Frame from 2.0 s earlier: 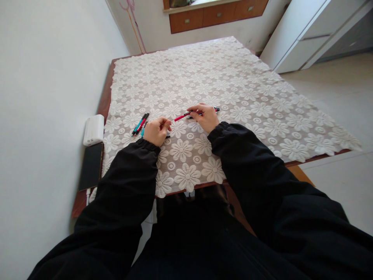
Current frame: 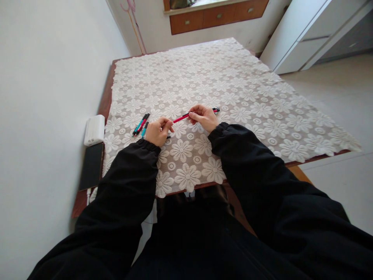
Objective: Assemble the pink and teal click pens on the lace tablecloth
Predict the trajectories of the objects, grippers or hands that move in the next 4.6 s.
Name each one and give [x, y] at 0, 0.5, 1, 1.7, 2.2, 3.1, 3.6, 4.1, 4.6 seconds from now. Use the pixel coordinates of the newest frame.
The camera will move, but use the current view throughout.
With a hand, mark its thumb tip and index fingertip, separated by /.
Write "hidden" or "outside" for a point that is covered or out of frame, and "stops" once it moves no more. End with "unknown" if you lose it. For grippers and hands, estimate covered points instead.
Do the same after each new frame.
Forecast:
pink click pen barrel with refill: [182, 117] [182, 118] [182, 120] [181, 123] [184, 116] [186, 112] [186, 111] [185, 113] [183, 118]
black pen grip and tip: [169, 137] [169, 137] [169, 137] [169, 137] [169, 137] [167, 134] [167, 128] [165, 117] [160, 115]
left hand: [172, 122]/[171, 126] [175, 124]/[173, 125] [176, 125]/[176, 122] [178, 126]/[173, 117] [169, 120]/[165, 110] [171, 134]/[176, 131] [169, 133]/[175, 126] [163, 120]/[167, 115] [154, 114]/[161, 112]
right hand: [185, 113]/[190, 113] [187, 109]/[190, 113] [185, 114]/[188, 115] [183, 124]/[181, 122] [183, 117]/[184, 116] [185, 112]/[187, 113] [186, 112]/[187, 112] [184, 114]/[187, 114] [185, 118]/[185, 118]

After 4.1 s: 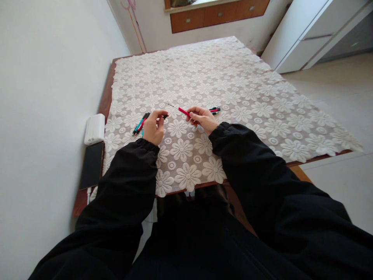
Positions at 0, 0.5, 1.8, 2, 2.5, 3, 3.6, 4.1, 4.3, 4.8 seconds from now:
pink click pen barrel with refill: [185, 113] [184, 117] [184, 118] [182, 121] stops
black pen grip and tip: [165, 117] [161, 115] [166, 118] [169, 121] [167, 124] stops
left hand: [163, 119]/[167, 115] [154, 114]/[161, 112] [164, 119]/[170, 119] [170, 122]/[174, 120] [171, 122]/[173, 120] [172, 122]/[174, 120] [173, 124]/[173, 120] [172, 121]/[172, 119] [173, 123]/[173, 119] [173, 123]/[174, 120]
right hand: [185, 114]/[187, 114] [185, 118]/[185, 117] [189, 118]/[185, 118] [187, 120]/[183, 120] stops

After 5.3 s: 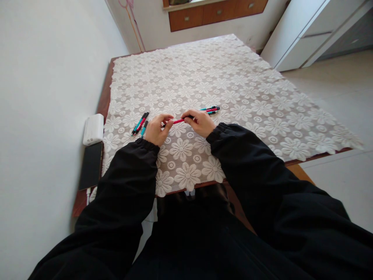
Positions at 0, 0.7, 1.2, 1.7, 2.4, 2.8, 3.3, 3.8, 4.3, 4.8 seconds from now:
left hand: [172, 122]/[173, 119] [173, 122]/[172, 125] [173, 123]/[173, 126] [174, 121]/[176, 124] [176, 123]/[175, 124] [176, 124]/[176, 126] [176, 125]/[174, 129] [175, 123]/[174, 131] [176, 125]/[173, 127] [175, 124]/[172, 126]

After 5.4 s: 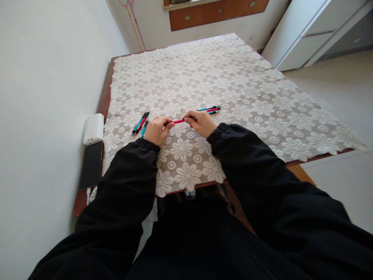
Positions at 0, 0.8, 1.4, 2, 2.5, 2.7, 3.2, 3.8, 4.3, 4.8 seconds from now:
right hand: [185, 119]/[184, 122] [183, 121]/[181, 119] [185, 122]/[181, 116] [184, 123]/[181, 118] [184, 125]/[181, 122] [184, 125]/[182, 123] [184, 125]/[182, 123] [183, 128]/[179, 125] stops

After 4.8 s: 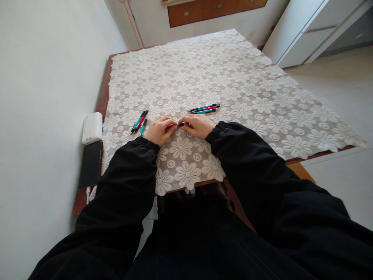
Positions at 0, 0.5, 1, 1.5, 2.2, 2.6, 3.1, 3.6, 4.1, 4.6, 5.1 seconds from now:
pink click pen barrel with refill: [175, 125] [176, 126] [175, 125] [175, 125] [175, 125] [175, 124] [176, 124] [175, 122] [174, 122] [174, 121] [167, 116]
left hand: [177, 127]/[178, 127] [176, 127]/[178, 127] [176, 127]/[178, 127] [176, 127]/[178, 127] [176, 127]/[177, 127] [174, 126]/[175, 124] [174, 127]/[177, 124] [174, 124]/[178, 121] [172, 124]/[176, 121] [171, 123]/[177, 119] [170, 120]/[168, 114]

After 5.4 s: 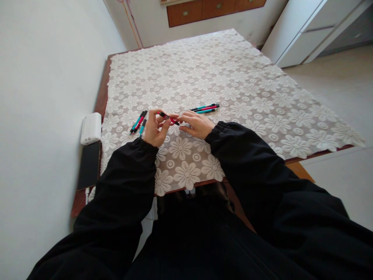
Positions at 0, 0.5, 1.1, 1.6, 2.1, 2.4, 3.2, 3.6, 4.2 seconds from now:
pink click pen barrel with refill: [169, 119] [169, 116] [172, 117] [174, 120] [176, 125] [177, 126] [177, 127] [177, 128] [177, 125]
black pen grip and tip: [177, 124] [181, 121] [185, 118] hidden hidden hidden hidden hidden hidden
left hand: [171, 120]/[166, 112] [171, 119]/[162, 103] [169, 118]/[168, 111] [172, 119]/[169, 122] [176, 124]/[174, 131] [179, 127]/[178, 127] [177, 125]/[175, 135] [177, 124]/[173, 137] [177, 125]/[178, 124]
right hand: [180, 128]/[175, 124] [182, 124]/[179, 122] [181, 120]/[181, 122] [181, 119]/[181, 123] [179, 126]/[180, 128] [180, 127]/[182, 128] [181, 129]/[182, 129] [185, 128]/[183, 129] [181, 126]/[182, 127]

